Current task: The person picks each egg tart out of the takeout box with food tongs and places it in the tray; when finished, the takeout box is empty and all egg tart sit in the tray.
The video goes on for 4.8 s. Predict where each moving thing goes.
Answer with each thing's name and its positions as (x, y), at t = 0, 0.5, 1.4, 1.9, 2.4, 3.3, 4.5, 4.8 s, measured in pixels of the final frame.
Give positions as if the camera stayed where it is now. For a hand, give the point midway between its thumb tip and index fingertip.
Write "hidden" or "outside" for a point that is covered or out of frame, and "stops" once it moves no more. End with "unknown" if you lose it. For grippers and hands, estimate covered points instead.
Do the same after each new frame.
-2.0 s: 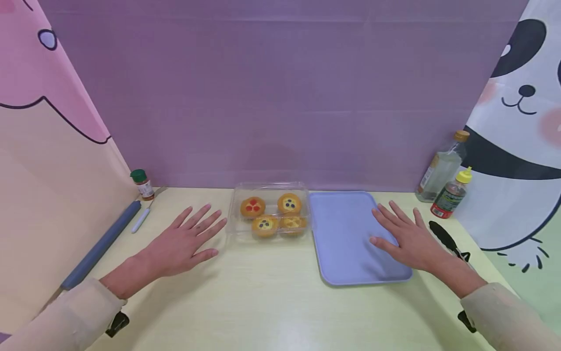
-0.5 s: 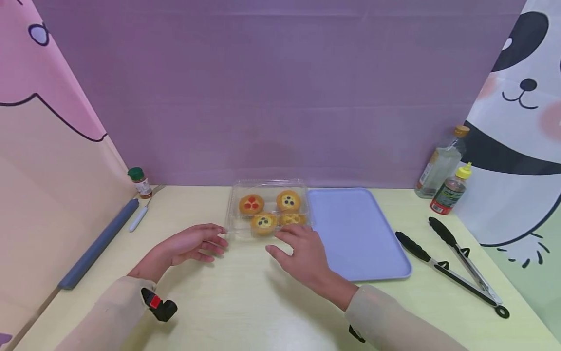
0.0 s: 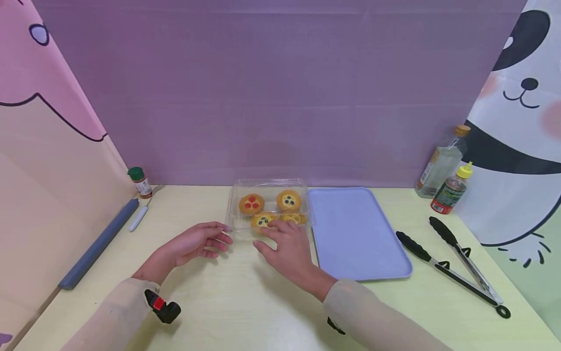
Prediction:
right hand: (249, 235) (237, 233) (237, 230) (237, 229) (237, 227) (239, 221) (242, 192) (241, 185)

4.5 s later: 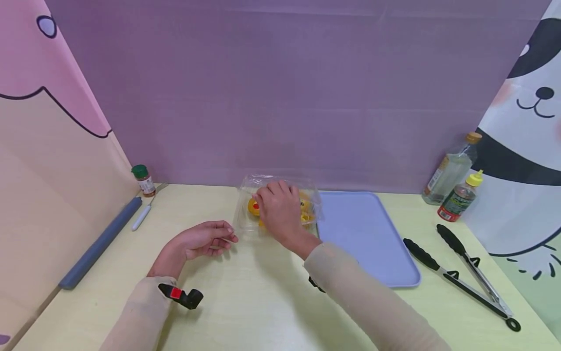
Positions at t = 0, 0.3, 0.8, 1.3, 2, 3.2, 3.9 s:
clear plastic hinged takeout box: (278, 207) (278, 206) (280, 204) (279, 200) (281, 195) (283, 189) (283, 189)
right hand: (249, 194) (249, 188) (248, 177) (245, 171) (254, 154) (317, 177) (313, 181)

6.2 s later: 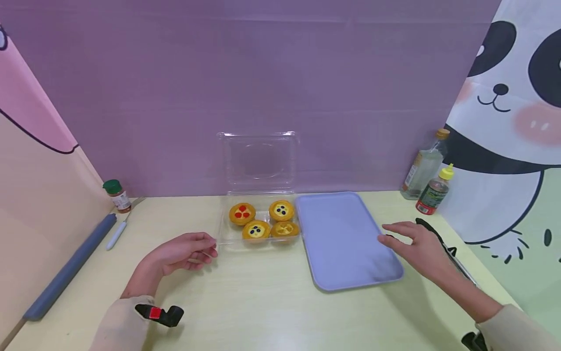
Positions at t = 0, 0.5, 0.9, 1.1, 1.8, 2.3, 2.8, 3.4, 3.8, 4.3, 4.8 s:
black-tipped metal food tongs: (449, 258) (449, 258) (449, 258) (441, 264) (441, 264) (440, 264) (439, 261) (438, 228) (410, 211) (354, 215) (328, 216)
right hand: (370, 230) (423, 252) (433, 254) (435, 253) (431, 256) (430, 257) (425, 254) (421, 223) (394, 207) (341, 213) (313, 218)

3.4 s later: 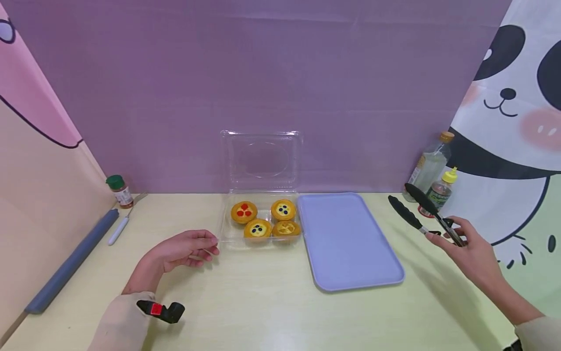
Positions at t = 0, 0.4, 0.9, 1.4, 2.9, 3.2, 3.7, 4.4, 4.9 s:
black-tipped metal food tongs: (442, 232) (415, 214) (358, 216) (332, 217) (288, 216) (287, 215) (283, 214) (277, 215) (274, 214)
right hand: (424, 226) (397, 209) (343, 214) (316, 218) (271, 211) (270, 211) (265, 209) (261, 210) (258, 216)

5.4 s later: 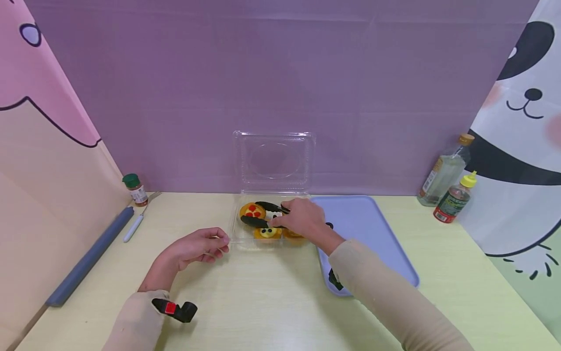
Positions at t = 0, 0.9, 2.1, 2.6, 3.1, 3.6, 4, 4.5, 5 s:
black-tipped metal food tongs: (284, 216) (284, 217) (303, 210) (340, 205) (369, 206) (370, 213) (365, 215) stops
egg tart with red topping: (252, 214) (252, 213) (267, 199) (298, 188) (333, 189) (337, 203) (334, 207) stops
right hand: (268, 212) (267, 212) (288, 203) (323, 197) (354, 198) (354, 206) (350, 210) stops

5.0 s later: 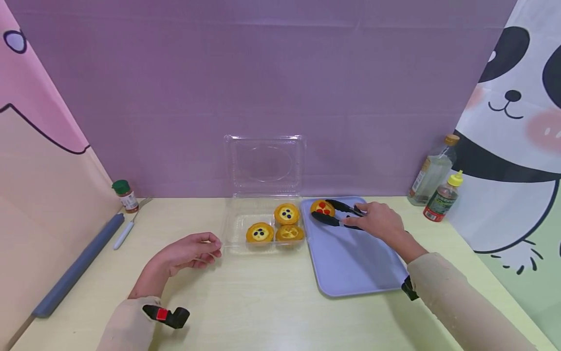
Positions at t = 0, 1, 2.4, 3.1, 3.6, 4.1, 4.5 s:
black-tipped metal food tongs: (353, 217) (355, 216) (323, 217) (302, 223) (297, 224) stops
right hand: (341, 212) (343, 209) (303, 214) (284, 219) (278, 220) stops

